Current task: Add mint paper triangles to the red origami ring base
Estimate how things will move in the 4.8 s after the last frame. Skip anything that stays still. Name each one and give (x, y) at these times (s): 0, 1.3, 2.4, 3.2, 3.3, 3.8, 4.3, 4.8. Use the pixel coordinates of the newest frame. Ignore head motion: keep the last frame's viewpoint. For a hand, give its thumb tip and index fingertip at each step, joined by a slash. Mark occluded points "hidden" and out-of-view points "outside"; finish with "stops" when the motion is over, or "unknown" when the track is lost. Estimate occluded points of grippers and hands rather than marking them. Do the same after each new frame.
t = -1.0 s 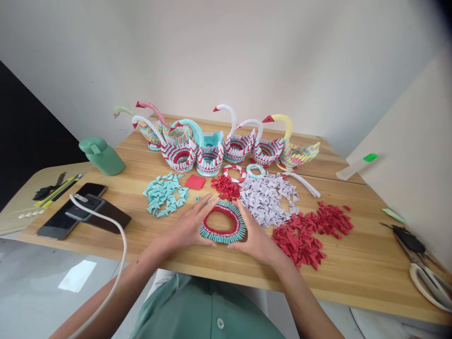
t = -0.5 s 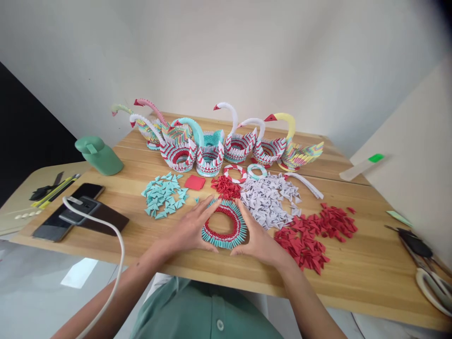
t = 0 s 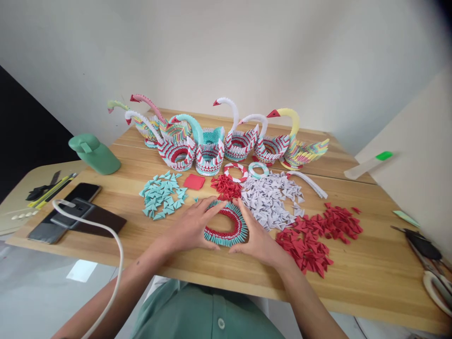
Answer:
red, white and mint origami ring: (225, 223) (222, 228) (217, 229) (214, 231) (216, 230) (217, 224) stops
left hand: (219, 249)/(226, 202) (214, 252)/(225, 210) (215, 255)/(215, 248) (218, 257)/(218, 251) (219, 257)/(218, 251) (201, 241)/(207, 238) (216, 250)/(216, 245) (206, 241)/(210, 240)
right hand: (226, 250)/(238, 197) (230, 258)/(232, 210) (222, 251)/(218, 251) (221, 256)/(219, 251) (220, 255)/(218, 251) (234, 247)/(224, 240) (222, 250)/(221, 246) (230, 248)/(223, 236)

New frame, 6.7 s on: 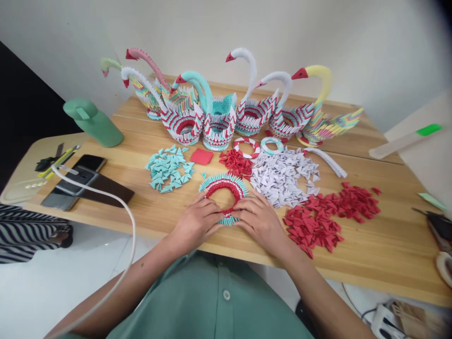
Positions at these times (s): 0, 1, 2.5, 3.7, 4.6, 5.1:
left hand: (225, 223)/(225, 219) (227, 225)/(228, 218) (224, 220)/(225, 218) (225, 225)/(228, 220) (226, 220)/(227, 220) (212, 218)/(220, 212)
right hand: (232, 220)/(232, 217) (234, 224)/(231, 219) (232, 220)/(230, 215) (232, 230)/(232, 217) (233, 216)/(231, 215) (245, 218)/(237, 206)

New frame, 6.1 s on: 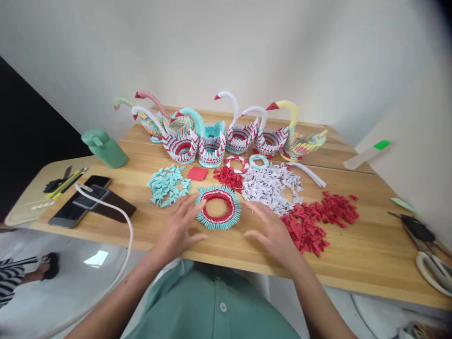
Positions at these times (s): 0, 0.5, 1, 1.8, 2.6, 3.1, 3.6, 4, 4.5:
red, white and mint origami ring: (218, 207) (217, 207) (231, 183) (228, 168) (227, 168) (228, 169) (222, 168) (221, 166) (230, 177)
left hand: (207, 233)/(208, 203) (203, 224)/(202, 189) (198, 179)/(202, 157) (209, 159)/(209, 152) (204, 162)/(209, 163) (205, 165)/(208, 173) (202, 158)/(209, 160) (199, 155)/(208, 163) (209, 162)/(219, 166)
right hand: (240, 230)/(241, 203) (227, 232)/(240, 193) unknown

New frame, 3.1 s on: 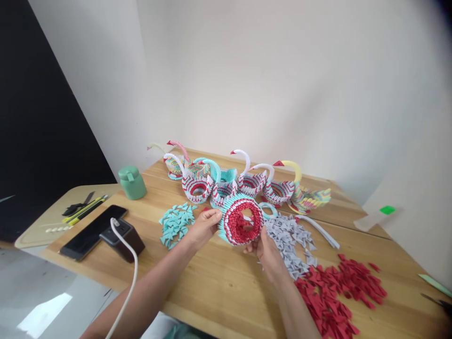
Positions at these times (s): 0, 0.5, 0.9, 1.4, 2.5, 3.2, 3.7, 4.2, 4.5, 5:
red, white and mint origami ring: (242, 219) (236, 217) (235, 215) (243, 226) (252, 229) (252, 227) (252, 227) (252, 222) (247, 214) (242, 210)
left hand: (222, 214)/(222, 220) (219, 205)/(224, 207) (216, 201)/(223, 210) (223, 209)/(232, 214) (241, 236)/(241, 222) (237, 231)/(240, 219) (237, 231)/(241, 223) (241, 240)/(245, 228) (241, 238)/(240, 226) (240, 232)/(238, 223)
right hand: (262, 227)/(247, 234) (257, 228)/(244, 236) (258, 228)/(243, 232) (269, 224)/(254, 225) (282, 228)/(258, 221) (253, 252)/(251, 236) (256, 249)/(252, 238) (251, 247)/(251, 236) (252, 242)/(247, 223) (249, 237)/(242, 229)

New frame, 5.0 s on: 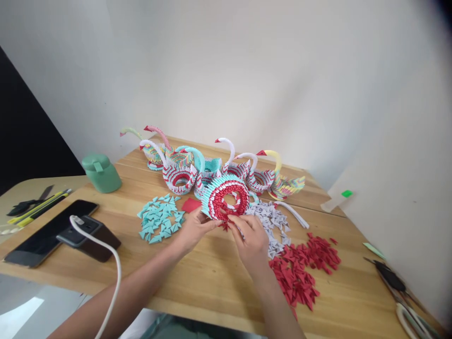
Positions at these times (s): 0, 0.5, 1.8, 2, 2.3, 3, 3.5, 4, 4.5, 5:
red, white and mint origami ring: (226, 199) (230, 206) (226, 226) (225, 229) (220, 241) (216, 214) stops
left hand: (224, 220)/(222, 211) (225, 224)/(222, 214) (218, 212)/(224, 220) (218, 213)/(221, 223) (221, 221)/(221, 222) (221, 215)/(219, 224) (223, 223)/(221, 229) (221, 222)/(210, 232) (221, 222)/(214, 233) (220, 223)/(214, 233)
right hand: (232, 224)/(226, 217) (233, 243)/(227, 229) (229, 233)/(225, 239) (249, 231)/(243, 223) (227, 229)/(221, 214) (232, 215)/(233, 208) (230, 218)/(228, 217) (227, 219)/(227, 223) (228, 217)/(226, 215) (225, 221)/(225, 223)

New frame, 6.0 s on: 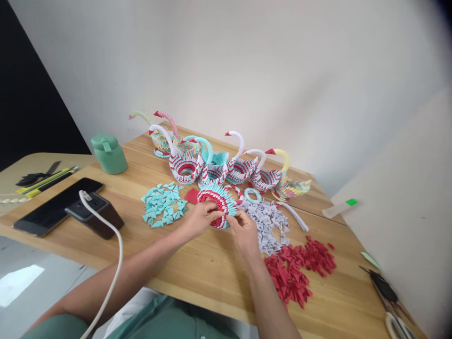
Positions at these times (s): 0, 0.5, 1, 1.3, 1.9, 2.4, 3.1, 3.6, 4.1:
right hand: (228, 216)/(229, 219) (232, 213)/(229, 218) (229, 216)/(232, 224) (238, 211)/(230, 213) (233, 212)/(232, 217) stops

